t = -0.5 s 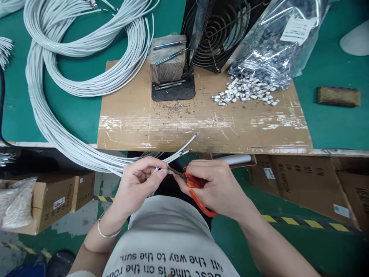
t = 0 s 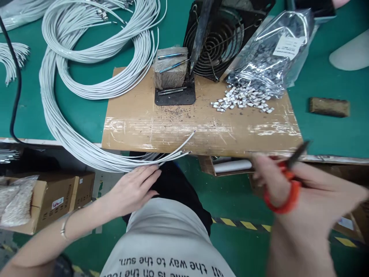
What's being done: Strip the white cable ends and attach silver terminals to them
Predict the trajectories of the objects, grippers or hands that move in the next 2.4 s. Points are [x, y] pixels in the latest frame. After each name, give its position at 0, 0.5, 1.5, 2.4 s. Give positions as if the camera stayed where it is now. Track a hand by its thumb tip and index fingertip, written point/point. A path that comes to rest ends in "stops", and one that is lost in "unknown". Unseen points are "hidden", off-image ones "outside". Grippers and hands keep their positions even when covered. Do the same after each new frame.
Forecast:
red-handled cutting pliers: [285, 178] [331, 161] outside outside
long bundle of white cables: [69, 140] [71, 144] [67, 137] [47, 109]
left hand: [158, 188]/[162, 176] [120, 169]/[138, 158] [169, 151]/[160, 143] [138, 130]/[128, 120]

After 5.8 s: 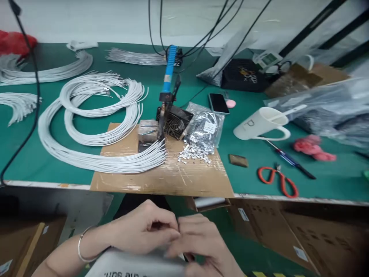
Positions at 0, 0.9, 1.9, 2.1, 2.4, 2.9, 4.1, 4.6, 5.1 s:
long bundle of white cables: [68, 155] [80, 143] [88, 142] [89, 144] [94, 142] stops
thin solder wire: hidden [226, 197] [216, 194] [217, 195] [216, 194] [216, 193] [178, 182] [179, 180] [177, 180]
left hand: [181, 240]/[170, 250] [138, 172]/[141, 172] [149, 167]/[137, 162] [146, 166]/[137, 161] [145, 170]/[143, 157] [135, 170]/[141, 174] [155, 170]/[151, 175] [154, 170]/[152, 176] [150, 166]/[151, 176]
right hand: outside/[169, 270] [231, 169]/[216, 170] [207, 165]/[194, 175] [206, 165]/[193, 175] [205, 166]/[193, 175] [207, 166]/[194, 175] [157, 170]/[153, 168] [159, 170]/[155, 166] [155, 169]/[152, 164]

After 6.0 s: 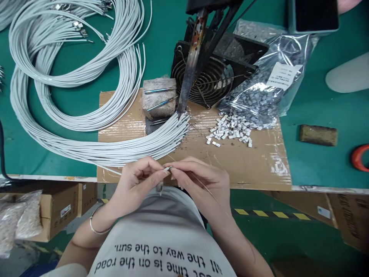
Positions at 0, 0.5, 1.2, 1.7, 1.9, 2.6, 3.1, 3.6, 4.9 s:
single white cable: [146, 176] [150, 178] [152, 179] [148, 174] [148, 173] [151, 172] [147, 163] [151, 155] [152, 148]
thin solder wire: [210, 192] [219, 195] [227, 194] [213, 203] [216, 206] [220, 207] [246, 185] [240, 162] [224, 155]
small silver terminal: hidden hidden hidden hidden hidden hidden [209, 142] [196, 144] [182, 142]
left hand: [167, 169]/[163, 181] [171, 176]/[161, 184] [170, 174]/[168, 183] [166, 163]/[163, 168] [168, 166]/[162, 170] [169, 167]/[162, 170] [166, 154]/[161, 159] [166, 149]/[164, 152] [172, 143]/[167, 146]
right hand: [172, 169]/[166, 169] [171, 176]/[169, 178] [176, 171]/[175, 180] [171, 169]/[163, 167] [174, 168]/[165, 165] [192, 154]/[186, 168] [215, 147]/[215, 148] [196, 143]/[199, 143] [183, 139]/[183, 138]

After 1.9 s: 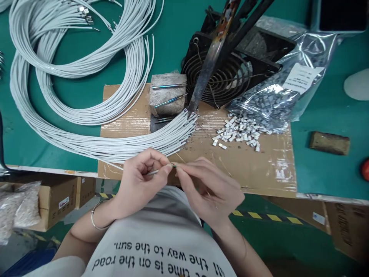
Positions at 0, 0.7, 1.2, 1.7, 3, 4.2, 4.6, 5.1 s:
single white cable: [152, 172] [155, 171] [151, 162] [155, 153] [158, 146] [162, 148] [161, 144] [161, 138]
thin solder wire: [224, 212] [227, 212] [252, 190] [250, 167] [234, 158] [232, 160] [241, 160] [230, 164]
small silver terminal: hidden hidden [215, 143] [203, 145] [189, 142] [184, 144] [186, 138] [184, 130]
left hand: [173, 167]/[167, 170] [174, 167]/[167, 170] [172, 154]/[167, 159] [171, 148]/[170, 151] [178, 142]/[173, 146] [179, 146]/[175, 150] [181, 141]/[175, 145] [180, 133]/[176, 137]
right hand: [179, 168]/[171, 166] [199, 155]/[192, 169] [221, 149]/[220, 150] [203, 144]/[207, 145] [190, 139]/[191, 138] [184, 142]/[185, 144] [218, 137]/[201, 132] [199, 144]/[191, 135]

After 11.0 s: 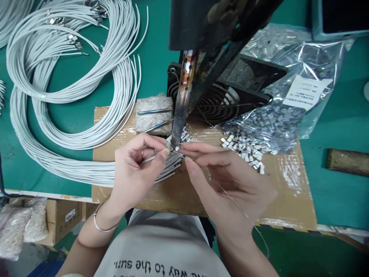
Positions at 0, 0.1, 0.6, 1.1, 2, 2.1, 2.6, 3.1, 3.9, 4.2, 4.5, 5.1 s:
single white cable: [148, 159] [148, 159] [148, 160] [149, 159] [149, 160] [149, 160] [150, 160] [149, 160] [150, 160] [149, 160] [150, 164] [156, 193]
thin solder wire: [232, 200] [233, 200] [233, 201] [234, 201] [233, 200] [233, 200] [232, 200] [231, 199] [232, 203] [231, 203] [232, 200] [285, 217]
small silver terminal: [176, 148] [177, 149] [176, 149] [176, 149] [177, 149] [177, 149] [177, 150] [177, 150] [176, 151] [176, 150] [178, 154] [179, 187]
left hand: [172, 153]/[166, 156] [172, 152]/[166, 156] [173, 153]/[165, 156] [173, 155]/[165, 156] [172, 154]/[165, 157] [171, 152]/[164, 157] [174, 156]/[166, 158] [172, 153]/[165, 159] [173, 156]/[166, 158] [170, 152]/[165, 158] [171, 157]/[167, 165] [147, 185]/[158, 184]
right hand: [186, 163]/[191, 167] [185, 164]/[191, 168] [184, 163]/[190, 167] [185, 161]/[189, 166] [184, 161]/[187, 166] [184, 161]/[188, 166] [185, 160]/[188, 165] [185, 159]/[186, 163] [185, 159]/[185, 166] [183, 159]/[184, 164] [188, 158]/[191, 162] [241, 164]/[228, 169]

